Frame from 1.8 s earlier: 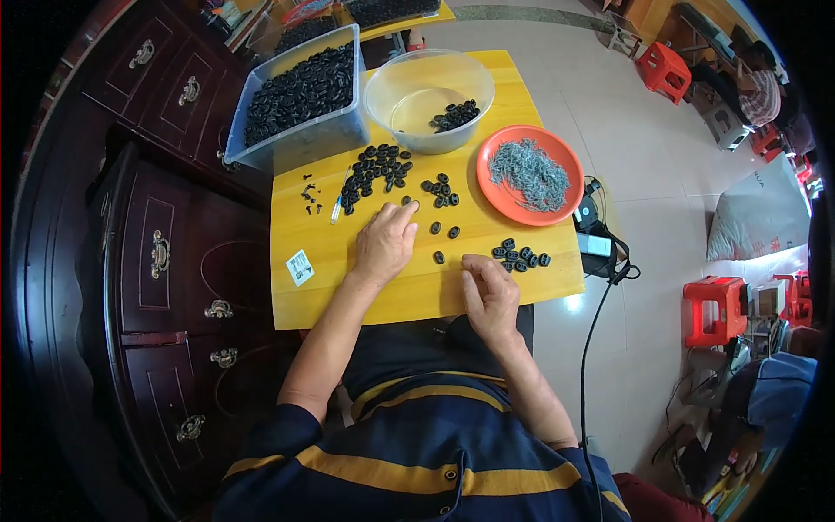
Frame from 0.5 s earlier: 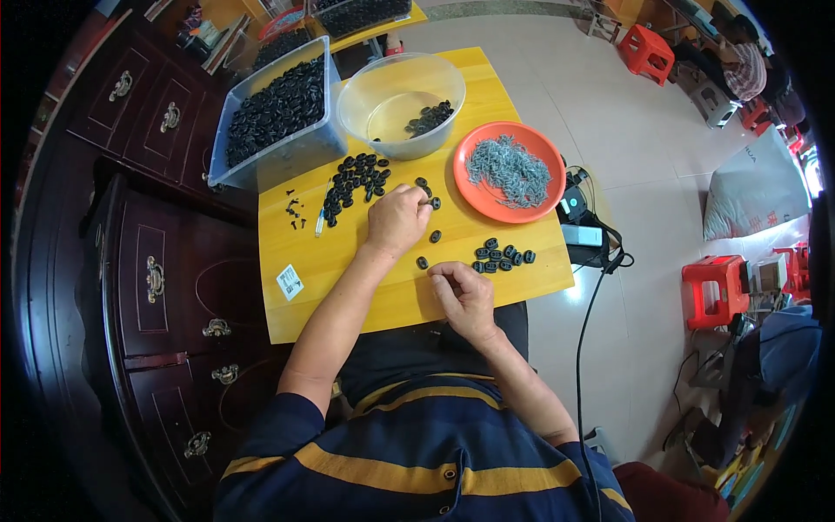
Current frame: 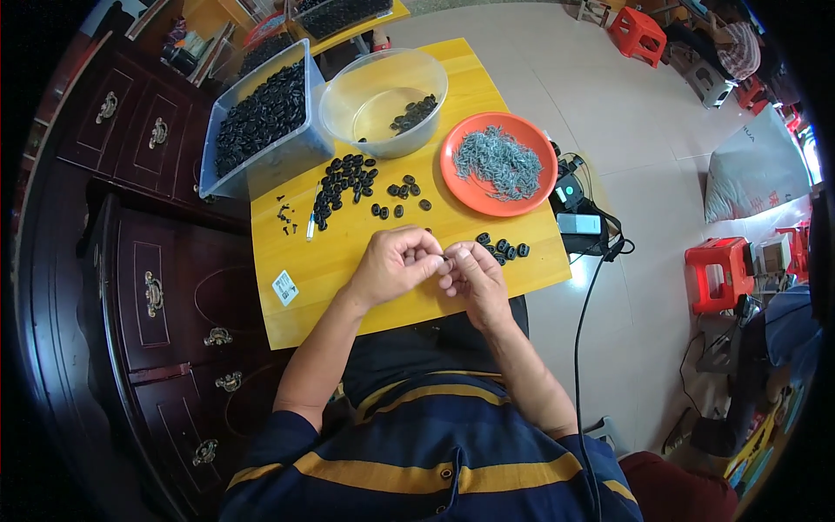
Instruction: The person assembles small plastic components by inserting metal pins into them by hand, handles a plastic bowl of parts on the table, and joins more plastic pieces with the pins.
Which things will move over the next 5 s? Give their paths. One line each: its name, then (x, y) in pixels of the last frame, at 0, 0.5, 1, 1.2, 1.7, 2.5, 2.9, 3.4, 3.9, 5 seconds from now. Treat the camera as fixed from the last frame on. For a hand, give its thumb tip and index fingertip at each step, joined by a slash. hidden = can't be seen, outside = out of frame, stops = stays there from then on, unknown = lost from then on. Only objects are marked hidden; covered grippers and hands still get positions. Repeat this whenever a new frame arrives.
black oval plastic shell: (412, 262) (412, 262) (412, 262) (412, 262) (412, 262) (412, 262) (412, 262) (412, 262) (412, 262) (424, 276)
small black plastic piece: (442, 257) (458, 267) (421, 279) (420, 279) (423, 277) (439, 264) (432, 269) (430, 269) (437, 265) (439, 265)
left hand: (436, 261)/(434, 257) (451, 267)/(456, 260) (468, 179)/(464, 176) (467, 177)/(464, 176) (469, 171)/(468, 167) (412, 259)/(414, 251) (415, 270)/(418, 256) (419, 269)/(418, 257) (390, 251)/(391, 234) (423, 277)/(421, 271)
right hand: (460, 250)/(449, 255) (466, 262)/(461, 258) (423, 285)/(422, 276) (423, 284)/(422, 275) (425, 282)/(424, 274) (441, 267)/(437, 260) (435, 272)/(435, 266) (432, 274)/(434, 270) (440, 269)/(441, 261) (444, 267)/(442, 259)

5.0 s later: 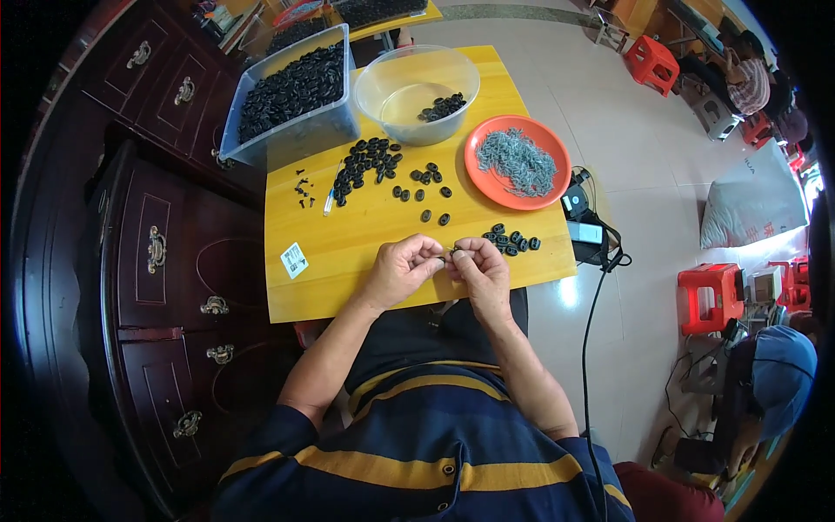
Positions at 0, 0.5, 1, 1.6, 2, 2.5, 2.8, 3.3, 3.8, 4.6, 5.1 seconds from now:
small black plastic piece: (454, 251) (469, 242) (471, 243) (461, 253) (452, 256) (450, 256) hidden hidden hidden hidden hidden
left hand: (437, 260)/(436, 255) (451, 261)/(453, 257) (475, 296)/(478, 289) (444, 266)/(447, 246) (437, 255)/(440, 237) (440, 258)/(447, 246) (448, 267)/(454, 243) (451, 265)/(456, 240) (451, 262)/(455, 241) stops
right hand: (459, 253)/(458, 245) (472, 243)/(472, 237) (475, 246)/(475, 240) (468, 252)/(468, 244) (456, 259)/(454, 251) (454, 258)/(451, 253) (460, 256)/(452, 255) (466, 250)/(458, 251) (463, 249)/(457, 254) (466, 248)/(457, 255) (476, 271)/(472, 272)

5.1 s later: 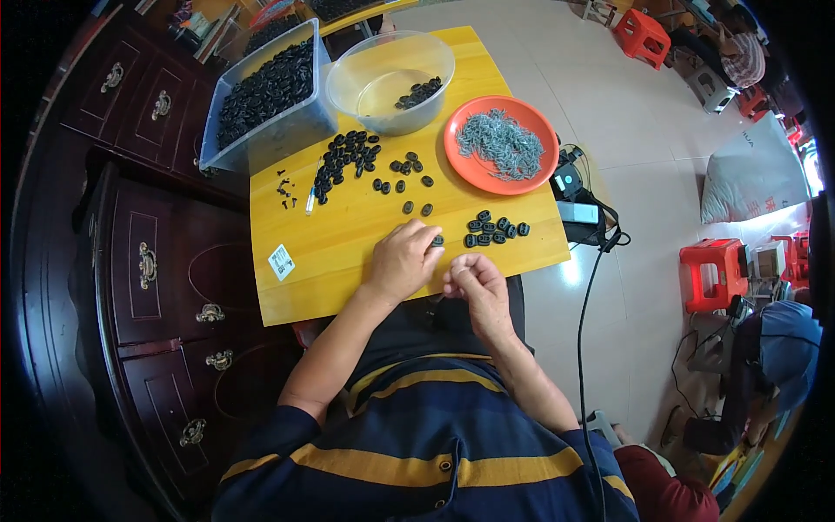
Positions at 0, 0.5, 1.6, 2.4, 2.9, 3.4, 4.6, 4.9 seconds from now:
black oval plastic shell: (437, 240) (463, 230) (471, 232) stops
left hand: (438, 249)/(437, 231) (460, 240)/(462, 219) (402, 171)/(402, 168) (404, 174)/(396, 172) (396, 173)/(391, 173) (382, 144)/(382, 139) (441, 236)/(445, 232) (454, 203)/(456, 199)
right hand: (463, 262)/(459, 263) (428, 299)/(423, 300) (415, 258)/(412, 261) (415, 259)/(412, 261) (414, 258)/(411, 260) (415, 259)/(412, 261) (455, 231)/(444, 235) (432, 248)/(427, 246)

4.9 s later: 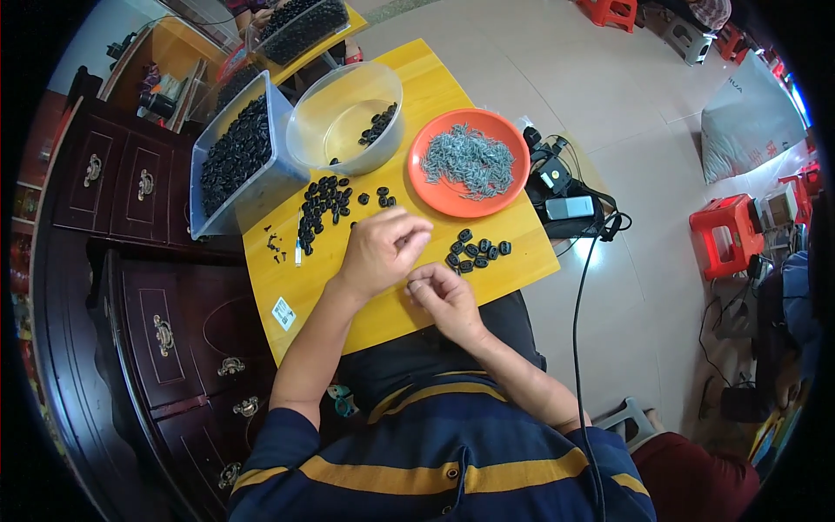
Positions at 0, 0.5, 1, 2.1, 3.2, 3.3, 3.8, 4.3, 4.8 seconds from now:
left hand: (424, 237)/(425, 233) (470, 203)/(476, 202) (463, 205)/(468, 202) (440, 217)/(437, 215) (457, 240)/(459, 232) (458, 240)/(460, 233) (456, 235)/(452, 232) (398, 243)/(394, 242) (381, 282)/(384, 279)

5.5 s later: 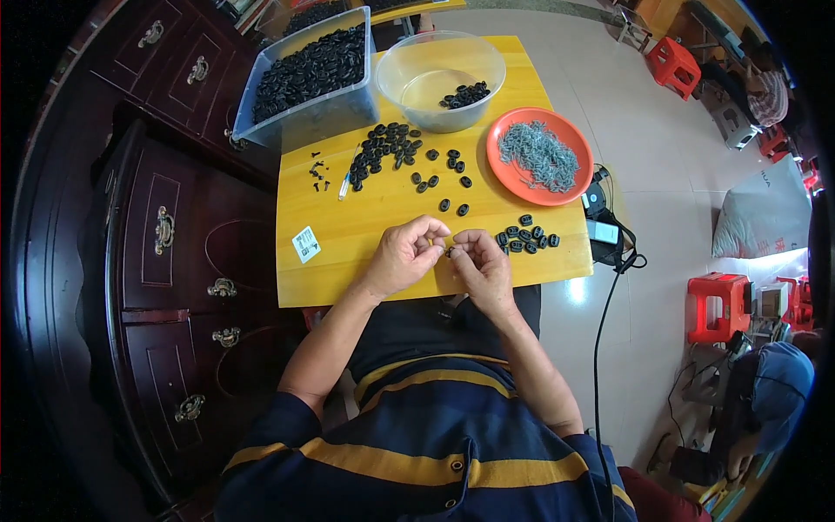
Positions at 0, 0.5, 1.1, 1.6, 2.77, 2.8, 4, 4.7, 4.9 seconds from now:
black oval plastic shell: (444, 205) (444, 205) (444, 205) (438, 209) (446, 242) (447, 242) (441, 236) (452, 245) (453, 245)
left hand: (438, 247)/(444, 236) (441, 250)/(448, 240) (439, 213)/(446, 195) (435, 215)/(436, 205) (444, 245)/(449, 235) (445, 245)/(449, 235) (440, 247)/(444, 229) (451, 256)/(459, 239) (451, 253)/(461, 238)

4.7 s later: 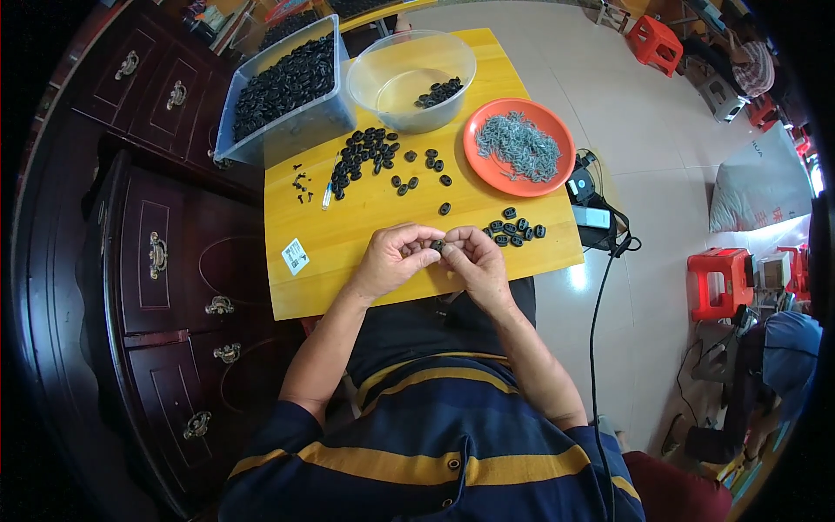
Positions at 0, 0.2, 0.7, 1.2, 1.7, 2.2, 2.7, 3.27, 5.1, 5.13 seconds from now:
black oval plastic shell: (436, 245) (437, 245) (445, 246) (448, 244) (452, 243) (452, 242) (439, 229) (484, 217) stops
left hand: (436, 256)/(443, 239) (435, 254)/(444, 238) (448, 262)/(453, 232) (448, 255)/(452, 235) (449, 251)/(455, 234) (450, 250)/(457, 232) (437, 239)/(440, 223) (449, 226)/(453, 210) (420, 235)/(428, 230) (420, 236)/(429, 231)
right hand: (446, 247)/(445, 240) (447, 246)/(443, 240) (455, 242)/(447, 246) (461, 239)/(452, 243) (462, 240)/(455, 246) (463, 238)/(455, 241) (459, 255)/(451, 264) (432, 298)/(429, 306) (437, 238)/(434, 236) (437, 238)/(434, 237)

